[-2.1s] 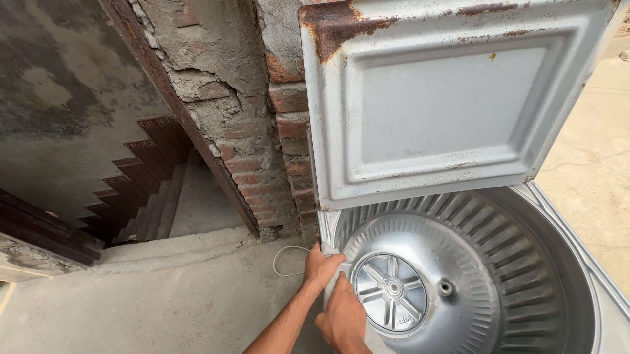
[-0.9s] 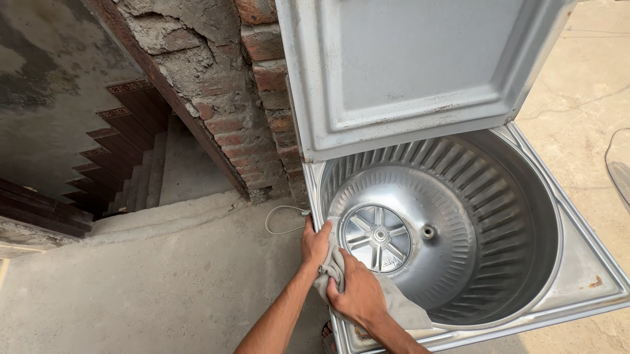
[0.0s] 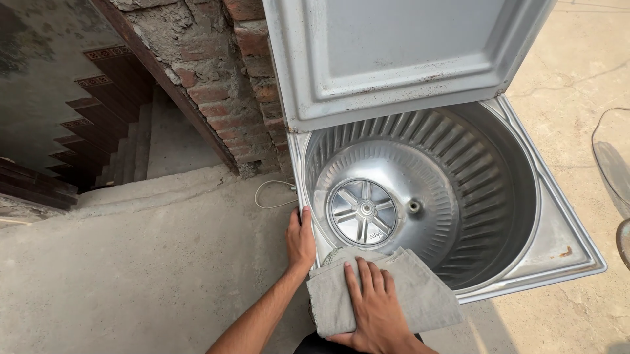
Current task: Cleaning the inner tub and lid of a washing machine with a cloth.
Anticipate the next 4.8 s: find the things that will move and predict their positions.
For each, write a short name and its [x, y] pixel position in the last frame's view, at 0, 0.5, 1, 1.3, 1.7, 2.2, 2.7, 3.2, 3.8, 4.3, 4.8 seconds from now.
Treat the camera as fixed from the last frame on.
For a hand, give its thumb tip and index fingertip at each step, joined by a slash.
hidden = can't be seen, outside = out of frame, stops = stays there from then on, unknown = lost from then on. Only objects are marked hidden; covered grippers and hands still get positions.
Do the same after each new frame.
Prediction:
grey cleaning cloth: [382, 293] [370, 293] [497, 269] [415, 285] [449, 292] [534, 261] [457, 297] [536, 252] [495, 274] [563, 243] [544, 227]
left hand: [306, 210]/[306, 209] [319, 221]/[292, 205] [350, 241]/[327, 222] [370, 241]/[352, 242] [375, 252]/[359, 255] [406, 263]/[385, 273] [415, 262]/[398, 269] [411, 281]/[389, 285] [406, 283]/[387, 284] [480, 263]/[457, 293] [498, 239]/[474, 253]
right hand: [326, 341]/[350, 264] [322, 344]/[329, 276] [458, 310]/[455, 268] [379, 322]/[384, 271] [419, 317]/[416, 280] [515, 294]/[489, 275] [434, 327]/[414, 294] [498, 306]/[487, 266] [461, 314]/[456, 283] [529, 249]/[555, 214] [531, 226]/[564, 203]

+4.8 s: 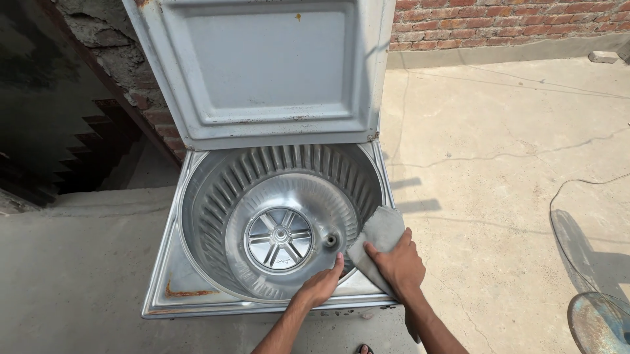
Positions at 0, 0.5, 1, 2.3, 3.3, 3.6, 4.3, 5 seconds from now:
grey cleaning cloth: [382, 251] [384, 276] [371, 289] [352, 283] [380, 284] [371, 277] [380, 254] [375, 198]
left hand: [339, 256]/[337, 273] [303, 247]/[329, 257] [310, 253]/[320, 252] [306, 250]/[320, 265] [342, 253]/[336, 239] [389, 260]/[361, 242] [402, 234]/[376, 241] [387, 197]/[370, 193]
right hand: [364, 246]/[407, 232] [353, 265]/[381, 234] [327, 317]/[331, 284] [302, 312]/[308, 292] [358, 288]/[396, 264] [365, 281]/[400, 257] [362, 256]/[407, 235] [365, 213]/[384, 215]

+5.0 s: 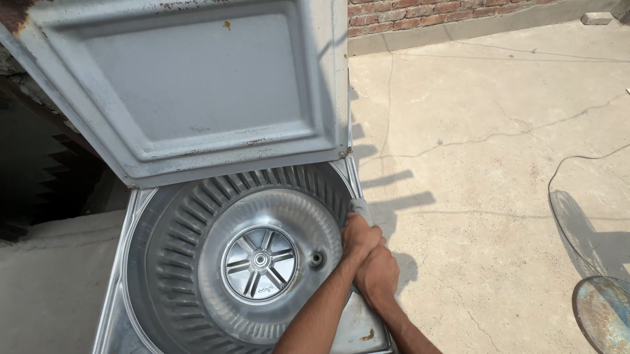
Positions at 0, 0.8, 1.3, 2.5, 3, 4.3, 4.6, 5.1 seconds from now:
grey cleaning cloth: [362, 231] [354, 189] [357, 185] [350, 185] [358, 188] [354, 182] [356, 189] [353, 205]
left hand: [376, 228]/[357, 222] [365, 192]/[341, 187] [371, 186]/[339, 183] [367, 190]/[346, 186] [362, 183]/[341, 180] [367, 189]/[343, 188] [371, 194]/[346, 193] [372, 224]/[360, 228]
right hand: [351, 254]/[374, 252] [348, 209]/[362, 211] [351, 202]/[365, 206] [349, 208]/[364, 209] [354, 201]/[363, 208] [353, 203]/[368, 206] [353, 218]/[378, 201] unknown

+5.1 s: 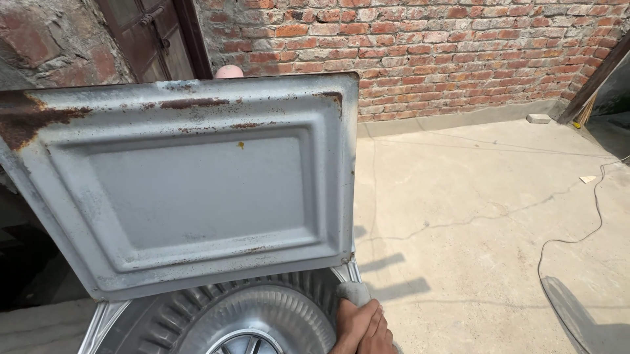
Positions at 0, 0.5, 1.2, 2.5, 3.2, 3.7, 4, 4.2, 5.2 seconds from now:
grey cleaning cloth: [354, 297] [349, 287] [354, 312] [365, 344] outside [369, 316] [361, 349] outside outside
left hand: [378, 322]/[363, 324] [361, 301]/[354, 304] [357, 254]/[354, 240] [352, 250]/[356, 203] [378, 298]/[379, 283] [383, 279]/[382, 290] [394, 288]/[385, 294] [407, 331]/[384, 318] outside/[390, 320]

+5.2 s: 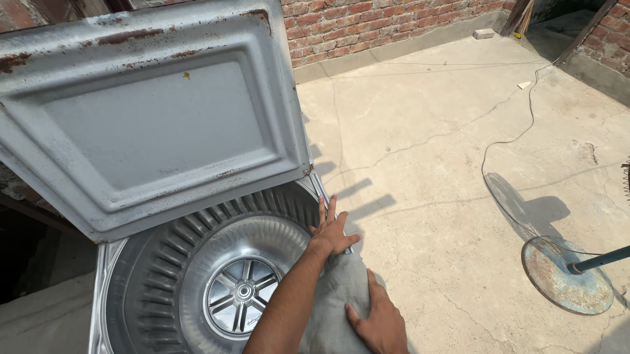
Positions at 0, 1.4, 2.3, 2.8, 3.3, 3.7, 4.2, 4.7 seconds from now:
grey cleaning cloth: [345, 305] [349, 272] outside [360, 329] outside [338, 353] outside outside
left hand: [363, 237]/[346, 217] [346, 225]/[343, 220] [285, 349]/[277, 336] [360, 338]/[333, 323] outside [325, 327]/[325, 340] outside [327, 327]/[324, 337]
right hand: [347, 309]/[370, 266] [338, 279]/[353, 256] outside/[289, 345] outside/[340, 311] outside outside/[323, 324] outside outside/[322, 324]

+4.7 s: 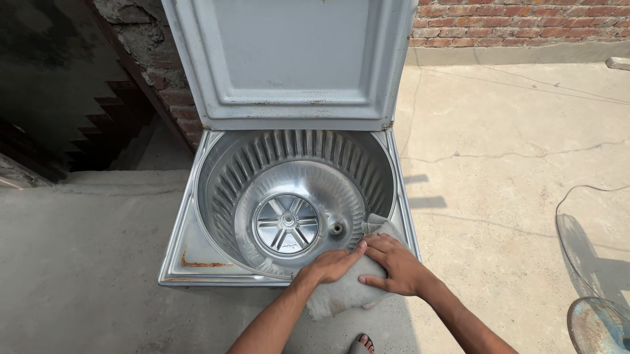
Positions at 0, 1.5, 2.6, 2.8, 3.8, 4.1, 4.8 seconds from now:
grey cleaning cloth: [354, 273] [313, 286] [314, 283] [363, 274] [249, 283] [262, 279] [359, 282]
left hand: [362, 247]/[351, 264] [276, 249]/[254, 276] [263, 242]/[261, 264] [265, 242]/[261, 252] [239, 228]/[232, 242] [240, 228]/[235, 243] [241, 233]/[234, 250]
right hand: [357, 280]/[357, 246] [298, 300]/[297, 269] [303, 299]/[306, 280] [351, 299]/[352, 275] [235, 290]/[238, 259] [247, 292]/[252, 265] [350, 281]/[352, 246]

